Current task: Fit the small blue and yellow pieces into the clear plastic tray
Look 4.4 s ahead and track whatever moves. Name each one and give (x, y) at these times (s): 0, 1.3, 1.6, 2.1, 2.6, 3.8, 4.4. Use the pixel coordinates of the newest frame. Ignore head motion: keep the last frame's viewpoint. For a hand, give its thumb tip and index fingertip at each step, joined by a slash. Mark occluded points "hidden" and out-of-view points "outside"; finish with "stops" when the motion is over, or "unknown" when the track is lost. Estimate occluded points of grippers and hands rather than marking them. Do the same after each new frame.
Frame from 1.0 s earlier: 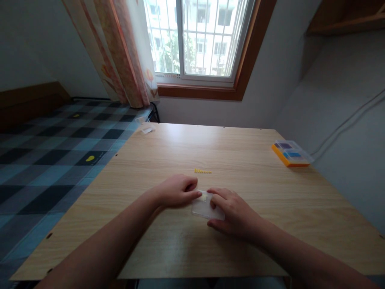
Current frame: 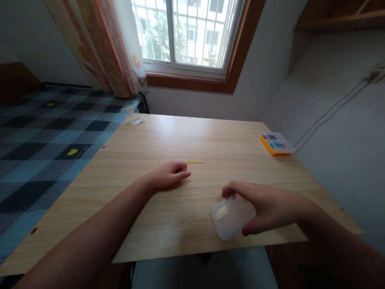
closed clear plastic case with pale label: (232, 217) (280, 134) (277, 134) stops
left hand: (191, 175)/(179, 177) (164, 144)/(161, 157) (163, 143)/(161, 157) (165, 144)/(161, 158) (166, 147)/(165, 155) (140, 131)/(128, 125) (133, 123)/(130, 125)
right hand: (250, 237)/(226, 200) (277, 137)/(279, 130) (275, 140)/(273, 132) (277, 140)/(272, 134) (278, 140)/(274, 134) (223, 152)/(221, 146) (220, 148)/(217, 145)

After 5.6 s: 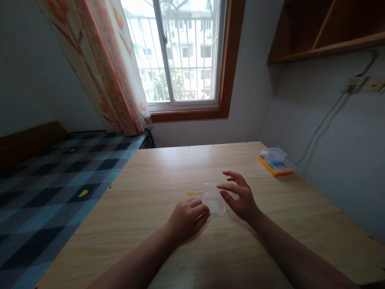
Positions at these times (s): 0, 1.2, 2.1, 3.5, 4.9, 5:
clear plastic tray with open hinged lid: (214, 199) (216, 212) (216, 213) (216, 212) (214, 220) (213, 219)
small yellow piece: (188, 193) (188, 194) hidden (210, 218) (204, 222) (204, 222)
left hand: (209, 212)/(207, 216) (186, 195)/(187, 190) (199, 210)/(201, 208) (209, 225)/(211, 209) (190, 210)/(188, 215) (182, 197)/(183, 200)
right hand: (222, 191)/(217, 187) (219, 202)/(212, 202) (227, 193)/(219, 181) (219, 220)/(218, 228) (214, 225)/(215, 230) (215, 224)/(217, 230)

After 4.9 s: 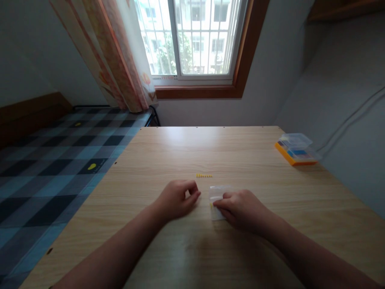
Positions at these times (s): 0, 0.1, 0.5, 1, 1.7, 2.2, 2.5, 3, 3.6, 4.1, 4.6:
small yellow piece: (197, 176) (197, 176) (197, 176) (193, 175) (200, 192) (211, 202) (212, 202) hidden hidden (215, 207) (213, 204)
left hand: (197, 192)/(194, 196) (188, 179)/(189, 181) (190, 180)/(196, 172) (189, 179)/(192, 175) (197, 190)/(195, 193) (209, 201)/(207, 206) (209, 202)/(209, 204) (211, 216)/(214, 198) (213, 218)/(214, 201) stops
right hand: (221, 208)/(221, 213) (222, 208)/(224, 213) (220, 203)/(217, 207) (223, 195)/(216, 195) (221, 202)/(215, 202) (216, 205)/(212, 206) (215, 206)/(213, 206) (223, 209)/(227, 214) (217, 209)/(222, 213) (223, 210)/(225, 214) (219, 207)/(222, 212)

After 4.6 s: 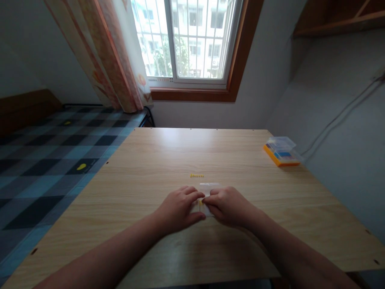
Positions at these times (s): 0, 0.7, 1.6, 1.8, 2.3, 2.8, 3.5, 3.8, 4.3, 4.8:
small yellow piece: (191, 176) (191, 176) (191, 176) (191, 176) (191, 176) (191, 176) hidden hidden hidden (200, 202)
left hand: (204, 218)/(204, 201) (205, 217)/(204, 199) (205, 216)/(204, 200) (205, 216)/(205, 199) (204, 218)/(204, 201) (190, 187)/(192, 174) (183, 182)/(183, 185) (183, 183)/(182, 186) (195, 193)/(196, 188) (197, 200)/(199, 192)
right hand: (209, 206)/(211, 211) (210, 207)/(212, 212) (209, 207)/(211, 210) (209, 207)/(211, 210) (212, 205)/(207, 208) (232, 186)/(225, 188) (232, 184)/(226, 186) (226, 191)/(219, 191) (209, 200)/(200, 198) (206, 202)/(201, 204)

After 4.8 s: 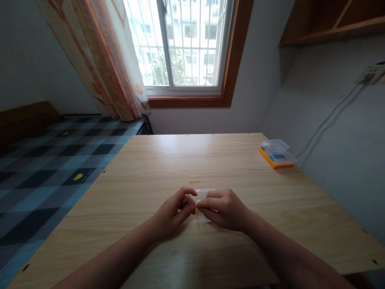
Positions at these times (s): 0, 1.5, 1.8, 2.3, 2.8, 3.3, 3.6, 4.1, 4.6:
small yellow piece: (197, 208) hidden (207, 213) (207, 215) (200, 209) stops
left hand: (193, 206)/(195, 198) (200, 224)/(201, 206) (200, 225)/(201, 207) (201, 225)/(201, 207) (200, 225)/(200, 208) (200, 225)/(201, 208) (201, 225)/(201, 208) (201, 224)/(201, 207) (196, 223)/(195, 224)
right hand: (202, 208)/(197, 210) (212, 215)/(214, 222) (214, 214)/(212, 220) (215, 213)/(207, 218) (212, 212)/(203, 216) (212, 215)/(206, 219) (213, 215)/(207, 218) stops

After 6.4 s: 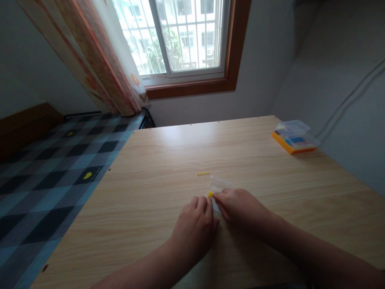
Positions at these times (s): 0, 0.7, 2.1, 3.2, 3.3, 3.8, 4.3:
left hand: (214, 220)/(212, 204) (212, 219)/(214, 204) (212, 220)/(213, 206) (202, 204)/(192, 215) (189, 184)/(186, 192) (195, 181)/(200, 175) (187, 186)/(187, 188)
right hand: (221, 206)/(217, 207) (221, 204)/(219, 208) (221, 204)/(218, 207) (220, 205)/(223, 210) (220, 205)/(223, 211) (222, 206)/(222, 211) (233, 191)/(232, 198)

